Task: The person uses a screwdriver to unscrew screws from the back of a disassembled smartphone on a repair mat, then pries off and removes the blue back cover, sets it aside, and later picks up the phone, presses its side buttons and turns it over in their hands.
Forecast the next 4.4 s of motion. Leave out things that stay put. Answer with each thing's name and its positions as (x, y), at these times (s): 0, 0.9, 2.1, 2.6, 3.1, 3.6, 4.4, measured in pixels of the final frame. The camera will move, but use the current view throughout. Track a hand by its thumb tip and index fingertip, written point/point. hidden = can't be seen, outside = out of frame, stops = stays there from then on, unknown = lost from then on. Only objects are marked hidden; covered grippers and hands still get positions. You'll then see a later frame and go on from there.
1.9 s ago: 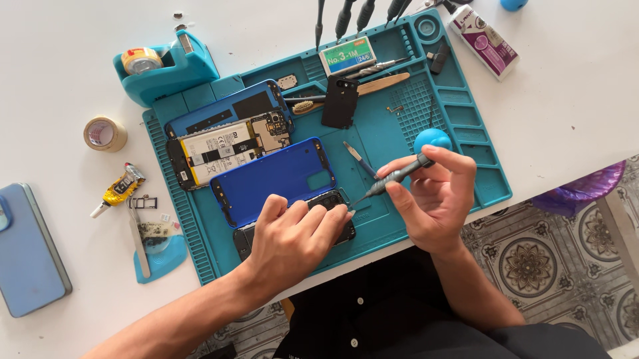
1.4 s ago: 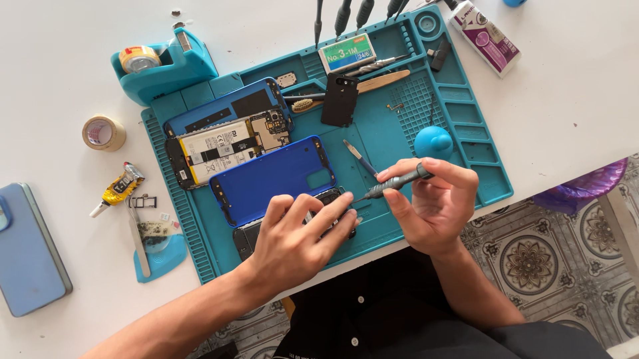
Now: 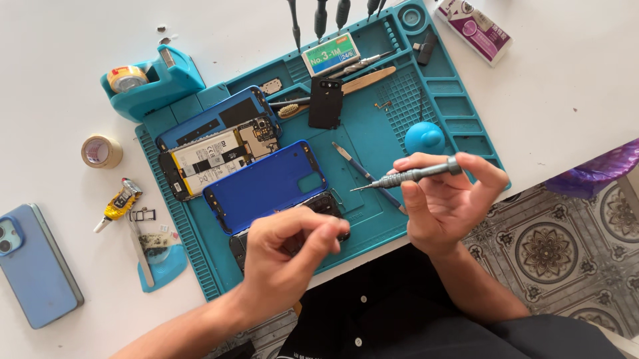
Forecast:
gray precision screwdriver: (409, 177) (413, 228) (448, 190) (431, 191) (432, 191) (430, 218) (410, 226)
left hand: (334, 225)/(343, 229) (348, 244)/(353, 254) (352, 244)/(355, 244) (336, 226)/(337, 216) (335, 216)/(338, 211) (326, 215)/(332, 209) (332, 220)/(335, 214)
right hand: (408, 181)/(458, 159) (412, 232)/(470, 203) (449, 193)/(502, 162) (430, 186)/(433, 177) (434, 191)/(435, 178) (430, 215)/(497, 206) (412, 222)/(464, 223)

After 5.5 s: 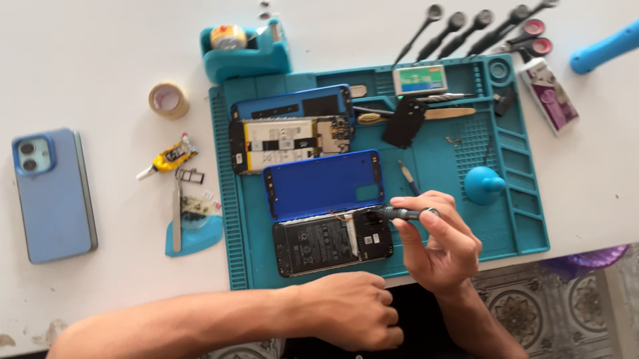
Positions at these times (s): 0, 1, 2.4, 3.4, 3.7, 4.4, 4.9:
gray precision screwdriver: (401, 213) (381, 208) (387, 217) (389, 207) (388, 209) (471, 186) (454, 181)
left hand: (388, 339)/(378, 328) (385, 328)/(372, 320) stops
right hand: (398, 219)/(429, 209) (377, 228)/(377, 205) (375, 281)/(394, 221) (378, 216)/(402, 197) (374, 219)/(399, 200) (461, 187)/(508, 168) (441, 184)/(480, 166)

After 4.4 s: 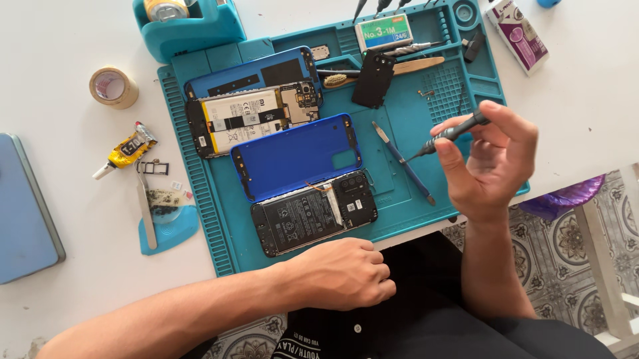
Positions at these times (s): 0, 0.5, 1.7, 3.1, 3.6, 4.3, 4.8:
gray precision screwdriver: (447, 137) (430, 135) (507, 124) (483, 113) (476, 113) (480, 118) (479, 124)
left hand: (378, 291)/(364, 285) (378, 291)/(363, 286) (412, 253)/(414, 246) (387, 148)/(366, 136) (249, 183)/(226, 166) (227, 173)/(225, 171) (229, 175)/(222, 172)
right hand: (438, 140)/(482, 113) (418, 140)/(454, 115) (495, 131)/(558, 121) (482, 127)/(527, 109) (471, 116)/(515, 102) (476, 118)/(520, 104) (479, 122)/(521, 110)

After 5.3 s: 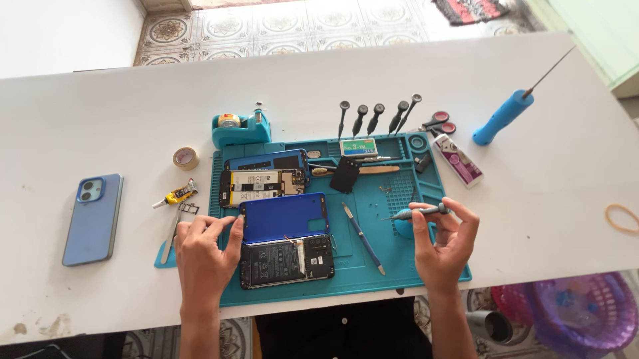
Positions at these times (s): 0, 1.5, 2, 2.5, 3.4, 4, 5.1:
gray precision screwdriver: (417, 212) (424, 216) (421, 219) (409, 219) (408, 219) (380, 215) (361, 229)
blue POCO back cover: (285, 217) (283, 227) (281, 255) (290, 255) (290, 260) stops
left hand: (241, 221)/(231, 218) (241, 239)/(232, 226) (231, 264)/(233, 256) (295, 295)/(282, 233) (309, 287)/(287, 237) (294, 290)/(285, 238) (273, 295)/(261, 243)
right hand: (416, 214)/(443, 200) (425, 214)/(455, 211) (423, 219)/(454, 215) (410, 218)/(438, 210) (405, 221)/(432, 212) (384, 225)/(384, 224) (317, 286)/(315, 247)

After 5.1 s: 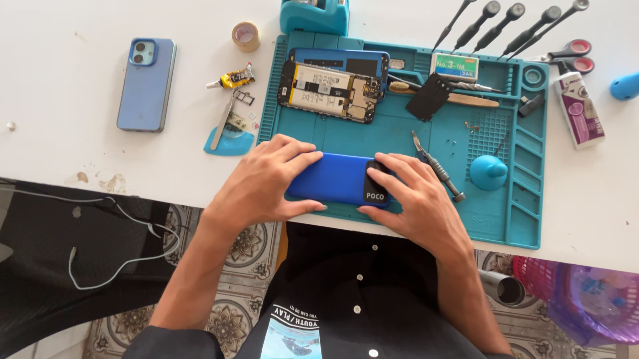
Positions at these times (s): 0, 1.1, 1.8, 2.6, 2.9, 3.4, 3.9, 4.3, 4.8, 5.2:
blue POCO back cover: (335, 178) (338, 181) (394, 143) (391, 181) (383, 175) (383, 175) (372, 174) (370, 173) (382, 173) (377, 172)
black smartphone body: (335, 181) (349, 183) (402, 143) (400, 179) (391, 172) (389, 172) (386, 167) (386, 166) (395, 171) (391, 175)
left hand: (318, 208)/(316, 153) (335, 171)/(316, 165) (412, 174)/(406, 135) (359, 173)/(360, 160) (355, 169)/(353, 149) (346, 162)/(354, 144) (347, 168)/(348, 159) (346, 165)/(346, 160) (345, 164)/(347, 155) (330, 157)/(334, 149)
right hand: (363, 211)/(372, 172) (364, 202)/(381, 146) (397, 180)/(408, 140) (405, 196)/(408, 174) (403, 195)/(405, 171) (405, 192)/(407, 171) (395, 191)/(397, 173) (396, 185)/(398, 169) (408, 186)/(410, 170) (404, 191)/(405, 174)

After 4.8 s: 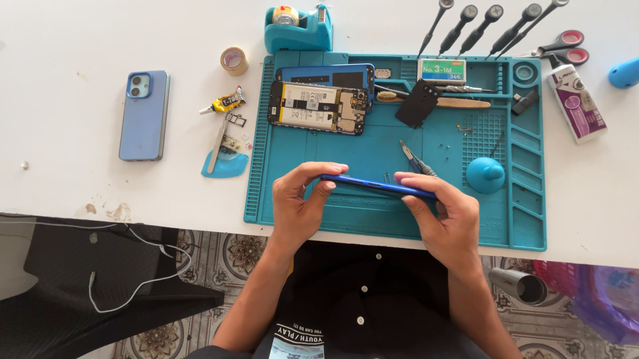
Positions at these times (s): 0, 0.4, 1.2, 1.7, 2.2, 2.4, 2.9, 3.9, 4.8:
blue POCO back cover: (375, 184) (371, 183) (390, 164) (389, 160) (361, 147) (348, 143) (351, 139) (356, 202) (331, 164)
black smartphone body: (375, 188) (368, 191) (387, 178) (387, 176) (356, 169) (343, 164) (345, 162) (356, 205) (332, 175)
left hand: (337, 179)/(338, 170) (322, 172)/(326, 163) (332, 173)/(339, 158) (328, 172)/(336, 162) (300, 174)/(313, 155) (288, 164)/(302, 149) (296, 162)/(308, 148) (348, 206)/(338, 177) (304, 170)/(294, 141)
right hand: (403, 195)/(403, 179) (400, 200)/(400, 183) (436, 193)/(438, 179) (432, 193)/(432, 178) (403, 195)/(411, 156) (381, 198)/(370, 183) (384, 190)/(377, 189) (360, 216)/(363, 191) (356, 186)/(355, 170)

